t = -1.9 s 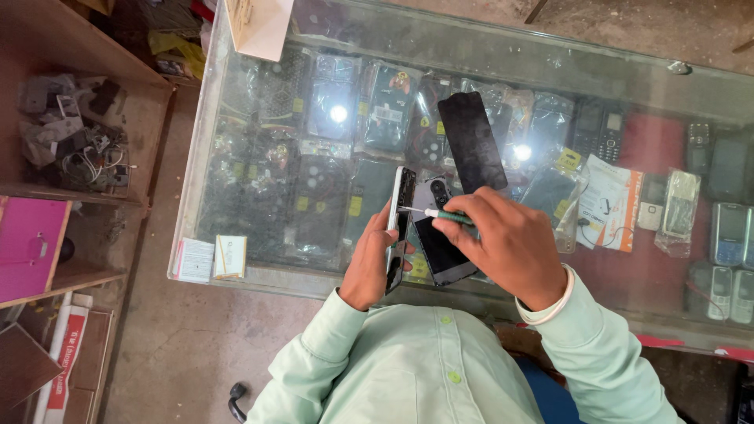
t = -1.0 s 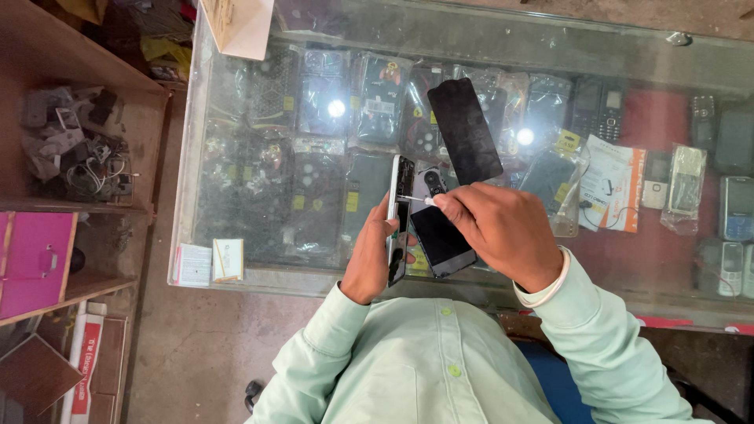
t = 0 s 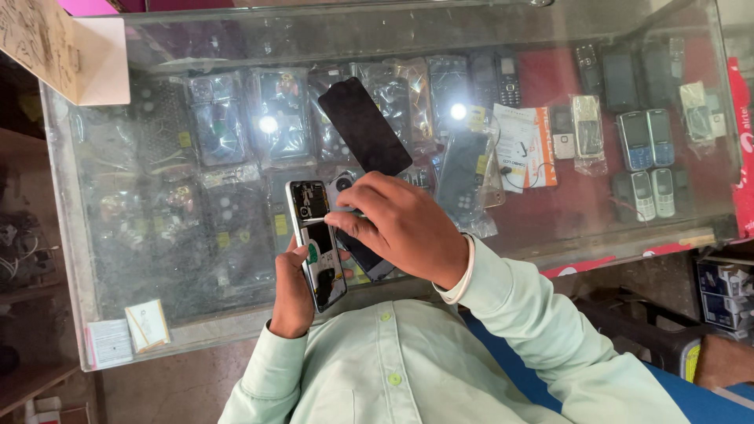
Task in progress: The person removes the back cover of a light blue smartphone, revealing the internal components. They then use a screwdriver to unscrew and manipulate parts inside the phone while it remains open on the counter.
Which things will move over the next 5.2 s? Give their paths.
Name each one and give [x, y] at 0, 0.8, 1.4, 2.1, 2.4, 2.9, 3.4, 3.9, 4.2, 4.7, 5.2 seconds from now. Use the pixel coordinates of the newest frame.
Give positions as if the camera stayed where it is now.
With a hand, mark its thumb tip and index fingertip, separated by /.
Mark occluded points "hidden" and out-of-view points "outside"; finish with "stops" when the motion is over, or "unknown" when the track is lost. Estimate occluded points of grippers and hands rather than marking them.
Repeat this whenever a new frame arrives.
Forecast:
opened light blue smartphone: [316, 244] [336, 237] [338, 232] [346, 229] [350, 226] [316, 224] [319, 223] [314, 229] stops
green-handled screwdriver: [344, 217] [331, 192] [374, 178] [330, 207] [337, 204] [369, 186] [398, 183] [430, 179] stops
left hand: [298, 248]/[324, 221] [308, 237]/[346, 217] [311, 233]/[353, 214] [324, 232]/[355, 201] [323, 219]/[365, 212] [283, 220]/[326, 196] stops
right hand: [332, 223]/[344, 204] [325, 202]/[338, 156] [375, 185]/[363, 138] [330, 215]/[300, 162] [336, 218]/[317, 158] [362, 190]/[354, 138] [397, 160]/[382, 129] [508, 290]/[498, 299] [464, 319]/[463, 315] [432, 316]/[410, 288] [443, 321]/[428, 290]

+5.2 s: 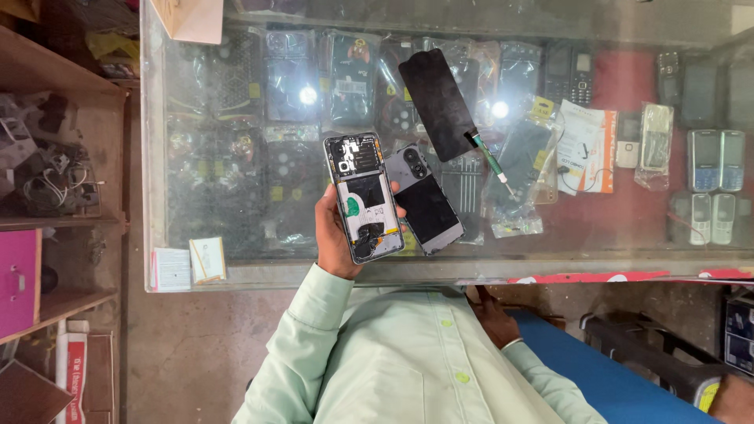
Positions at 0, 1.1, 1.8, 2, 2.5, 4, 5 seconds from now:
right hand: [464, 311]/[453, 279] [499, 333]/[502, 317] [677, 354]/[670, 350] [726, 305]/[713, 298] unknown

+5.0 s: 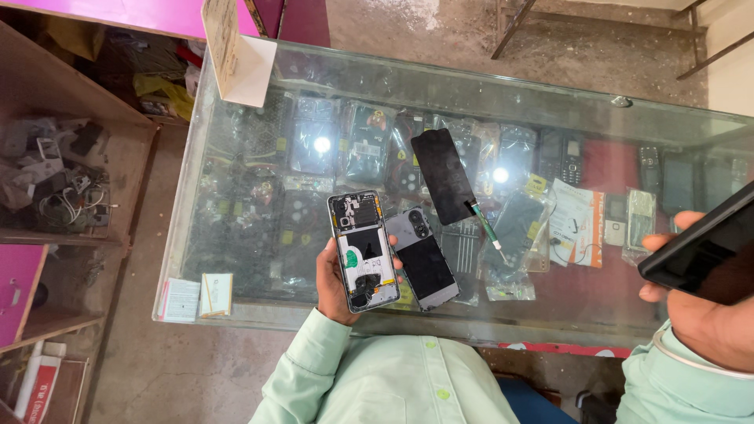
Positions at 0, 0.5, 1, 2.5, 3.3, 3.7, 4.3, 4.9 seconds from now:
opened light blue smartphone: [363, 251] [363, 251] [362, 251] [373, 256] [382, 261] [384, 261] [382, 262] [388, 267]
green-handled screwdriver: [488, 230] [488, 230] [488, 230] [491, 232] [449, 242] [445, 247] [443, 246] [451, 254]
black smartphone with working screen: [716, 253] [707, 242] [698, 221] [628, 266] stops
left hand: [331, 238]/[376, 223] [331, 238]/[376, 223] [331, 239]/[375, 223] [341, 241]/[389, 230] [353, 247]/[398, 241] [355, 250]/[397, 241] [356, 251]/[395, 239] [372, 262]/[390, 232]
right hand: [723, 237]/[696, 226] outside/[718, 220] outside/[695, 200] [483, 246]/[508, 229] [445, 255]/[471, 229] [442, 258]/[456, 246] [443, 260]/[456, 244] [444, 266]/[461, 244]

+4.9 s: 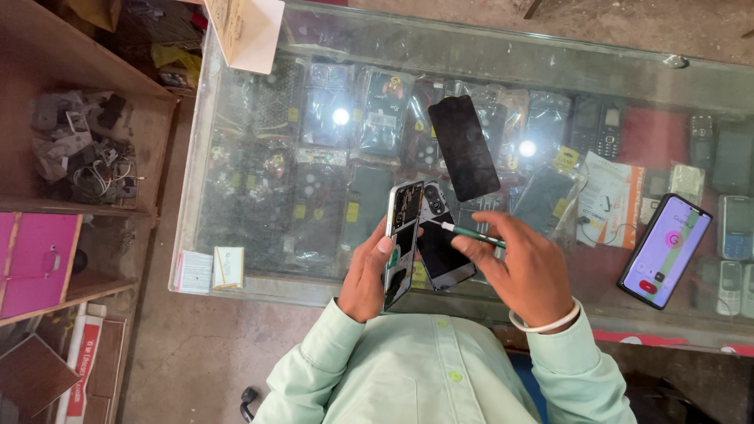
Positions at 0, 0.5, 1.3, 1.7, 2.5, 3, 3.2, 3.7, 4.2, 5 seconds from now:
opened light blue smartphone: [402, 244] [404, 247] [400, 246] [401, 247] [405, 250] [385, 241] [387, 241] [395, 249] [398, 252] [397, 256]
green-handled screwdriver: [467, 233] [466, 234] [461, 228] [463, 231] [450, 221] [456, 204] [456, 199] [432, 226] [439, 221] [452, 222]
left hand: [384, 239]/[405, 208] [389, 237]/[406, 208] [381, 234]/[407, 214] [380, 230]/[413, 223] [388, 237]/[418, 220] [364, 227]/[394, 213] [364, 228]/[397, 215] [368, 233]/[410, 230] [373, 237]/[413, 228] [384, 250]/[403, 219]
right hand: [460, 244]/[479, 222] [459, 240]/[474, 225] [450, 236]/[462, 221] [456, 238]/[461, 225] [425, 233]/[443, 216] [437, 211]/[454, 202] [439, 204]/[457, 199] [430, 238]/[433, 216] [435, 228]/[439, 208] [448, 240]/[463, 215]

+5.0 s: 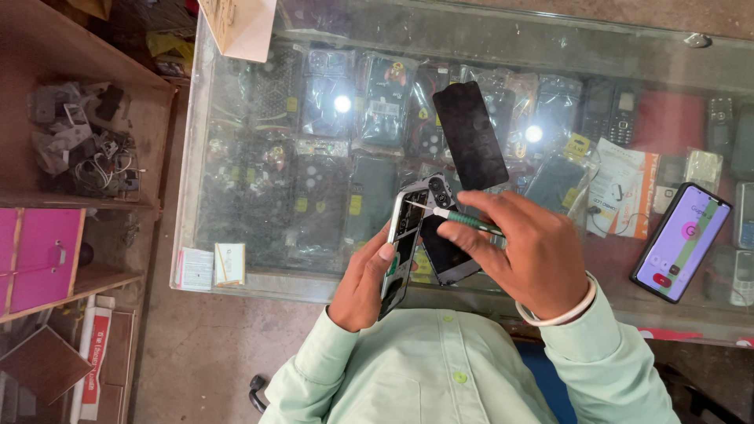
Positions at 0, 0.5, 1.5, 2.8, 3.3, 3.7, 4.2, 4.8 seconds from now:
opened light blue smartphone: [401, 251] [400, 251] [399, 252] [413, 238] [410, 236] [416, 241] [414, 243] [409, 242]
green-handled screwdriver: [458, 218] [459, 222] [455, 220] [471, 236] [484, 224] [479, 222] [475, 219] [471, 219]
left hand: [388, 245]/[407, 212] [389, 246]/[403, 210] [388, 243]/[402, 209] [379, 218]/[423, 216] [380, 218]/[423, 216] [390, 225]/[428, 219] [392, 231]/[422, 213] [395, 237]/[414, 208]
right hand: [453, 235]/[469, 209] [450, 229]/[476, 215] [447, 227]/[462, 206] [460, 239]/[465, 229] [473, 226]/[483, 212] [466, 223]/[476, 208] [467, 220]/[475, 210] [461, 227]/[481, 217]

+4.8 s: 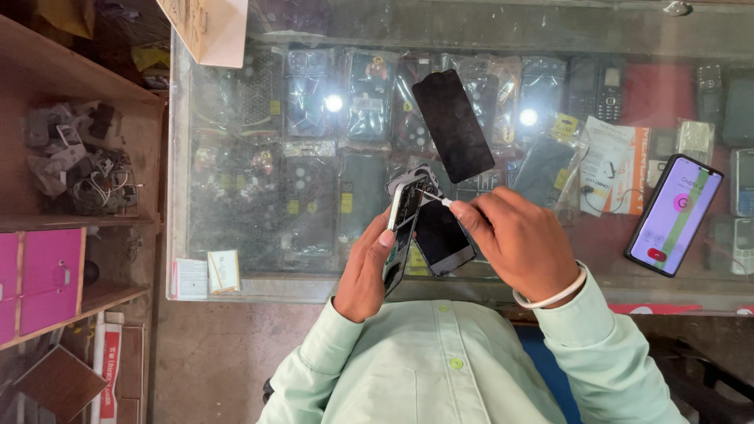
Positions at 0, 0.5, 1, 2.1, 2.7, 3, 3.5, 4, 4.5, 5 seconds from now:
opened light blue smartphone: [402, 236] [400, 236] [398, 237] [385, 234] [396, 219] [398, 223] [403, 227] [401, 230] [395, 232] [395, 232]
left hand: [387, 232]/[405, 202] [386, 233]/[402, 202] [385, 234]/[398, 202] [362, 224]/[392, 204] [364, 204]/[407, 194] [366, 209]/[406, 195] [376, 215]/[411, 200] [383, 226]/[401, 196] stops
right hand: [453, 217]/[473, 205] [447, 222]/[478, 215] [443, 217]/[467, 203] [453, 215]/[461, 201] [453, 222]/[462, 210] [454, 202]/[465, 192] [453, 206]/[463, 193] [454, 204]/[472, 205] [450, 205]/[463, 200] [448, 207]/[461, 197]

